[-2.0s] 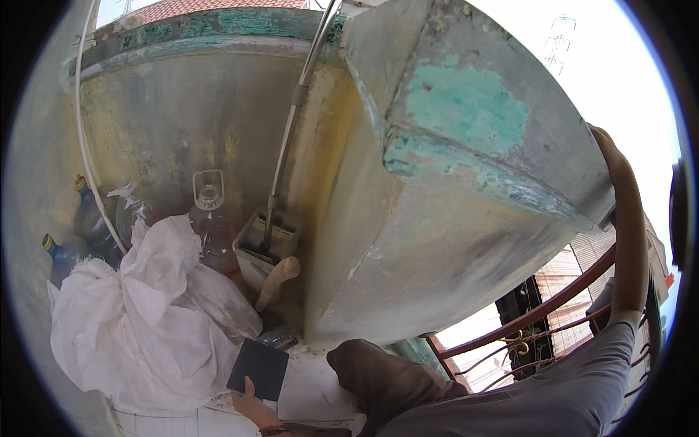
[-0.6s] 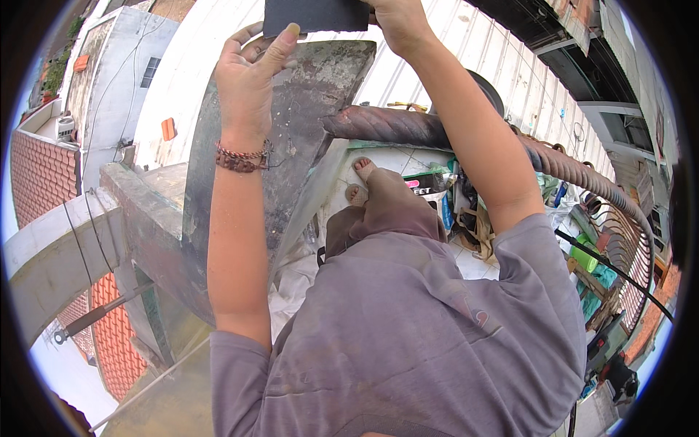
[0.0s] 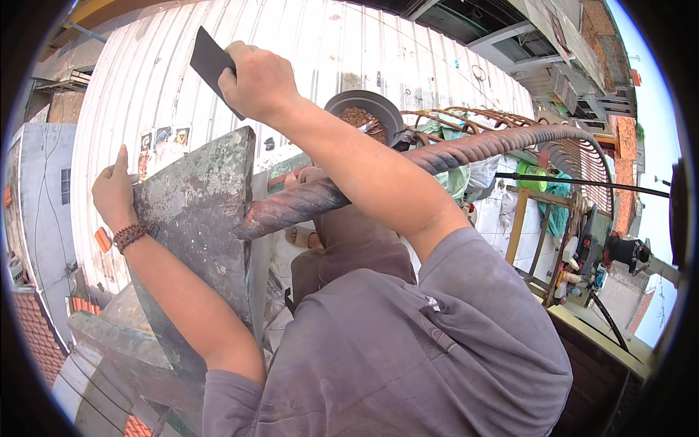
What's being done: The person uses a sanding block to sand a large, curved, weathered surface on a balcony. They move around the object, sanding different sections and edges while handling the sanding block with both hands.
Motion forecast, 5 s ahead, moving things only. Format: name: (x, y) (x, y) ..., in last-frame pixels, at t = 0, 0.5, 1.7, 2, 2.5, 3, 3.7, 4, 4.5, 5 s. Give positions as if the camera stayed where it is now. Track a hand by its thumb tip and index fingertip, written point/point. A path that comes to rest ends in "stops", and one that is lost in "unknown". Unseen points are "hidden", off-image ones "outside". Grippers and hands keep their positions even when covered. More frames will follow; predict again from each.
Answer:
black sandpaper sheet: (216, 70) (227, 73) (273, 146) (266, 149) (272, 152) (261, 170) (219, 198) (221, 195) (242, 199) (204, 164)
left hand: (123, 146)/(123, 170) (86, 145)/(98, 163) (86, 186)/(100, 212) (73, 208)/(93, 233) (88, 261)/(81, 263) (74, 235)/(73, 234) (69, 262)/(71, 262) (70, 268)/(71, 268) (62, 248)/(68, 244) (63, 245)/(68, 243)
right hand: (230, 72)/(235, 61) (235, 75)/(242, 66) (281, 144)/(282, 133) (274, 146)/(274, 136) (278, 152)/(278, 141) (272, 173)/(263, 163) (219, 206)/(216, 202) (217, 202)/(219, 193) (235, 200)/(233, 190) (209, 169)/(203, 161)

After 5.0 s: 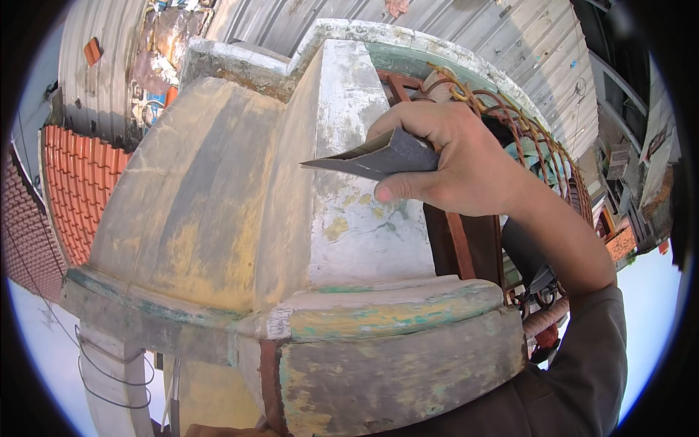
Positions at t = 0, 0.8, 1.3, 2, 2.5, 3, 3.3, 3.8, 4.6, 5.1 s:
black sandpaper sheet: (377, 161) (367, 229) (365, 166) (360, 140) (349, 147) (333, 147) (325, 159) (352, 115) (327, 197) (303, 202)
right hand: (388, 191)/(374, 147) (325, 262)/(304, 204) (326, 161)/(317, 135) (324, 138)/(316, 119) (319, 146)/(325, 127) (317, 152)/(301, 134) (309, 168)/(293, 149) (335, 135)/(324, 117) (309, 230)/(301, 218) (297, 237)/(296, 230)

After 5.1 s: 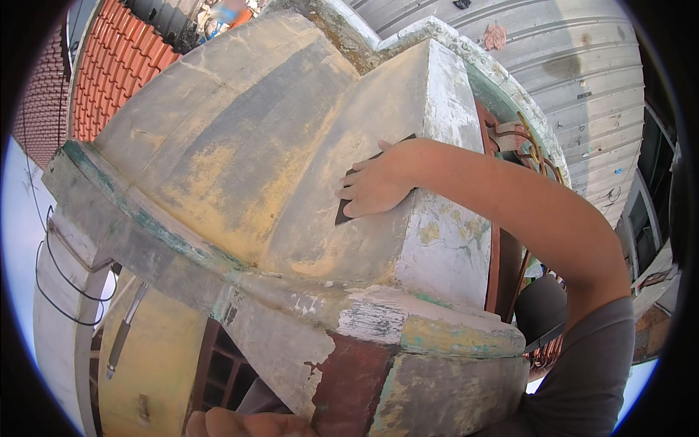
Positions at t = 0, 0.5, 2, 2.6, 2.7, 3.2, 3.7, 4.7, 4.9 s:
black sandpaper sheet: (375, 182) (382, 168) (347, 223) (372, 202) (380, 202) (391, 194) (367, 187) (347, 223) (351, 223)
left hand: outside outside outside outside outside outside (145, 282)/(146, 259) (147, 279)/(154, 254) (147, 279)/(153, 253)
right hand: (357, 214)/(349, 205) (358, 192)/(354, 183) (326, 244)/(317, 230) (358, 222)/(360, 193) (365, 222)/(368, 190) (380, 218)/(381, 186) (349, 216)/(350, 186) (326, 243)/(325, 219) (334, 257)/(333, 220)

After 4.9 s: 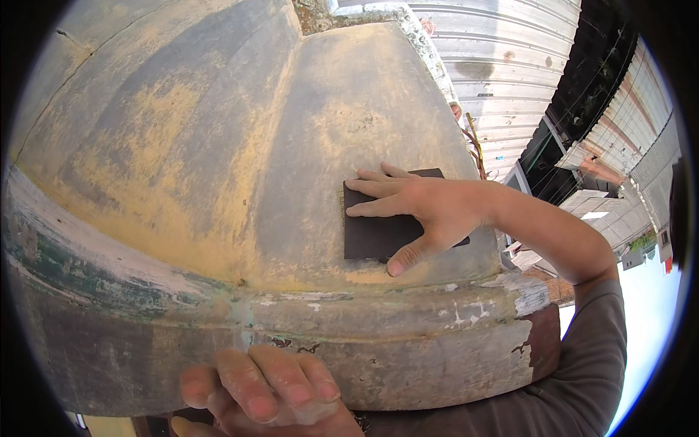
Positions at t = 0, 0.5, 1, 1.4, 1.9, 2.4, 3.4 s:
black sandpaper sheet: (404, 215) (412, 175) (399, 234) (422, 231) (367, 230) (391, 242) (384, 240)
left hand: (176, 436)/(182, 392) (183, 434)/(189, 393) outside/(183, 391) outside/(179, 386) (161, 434)/(174, 381) outside/(179, 382) outside/(166, 389)
right hand: (391, 256)/(362, 210) (399, 165)/(379, 165) (359, 266)/(333, 231) (383, 278)/(348, 244) (326, 279)/(287, 231) (370, 289)/(363, 262) (381, 280)/(340, 266)

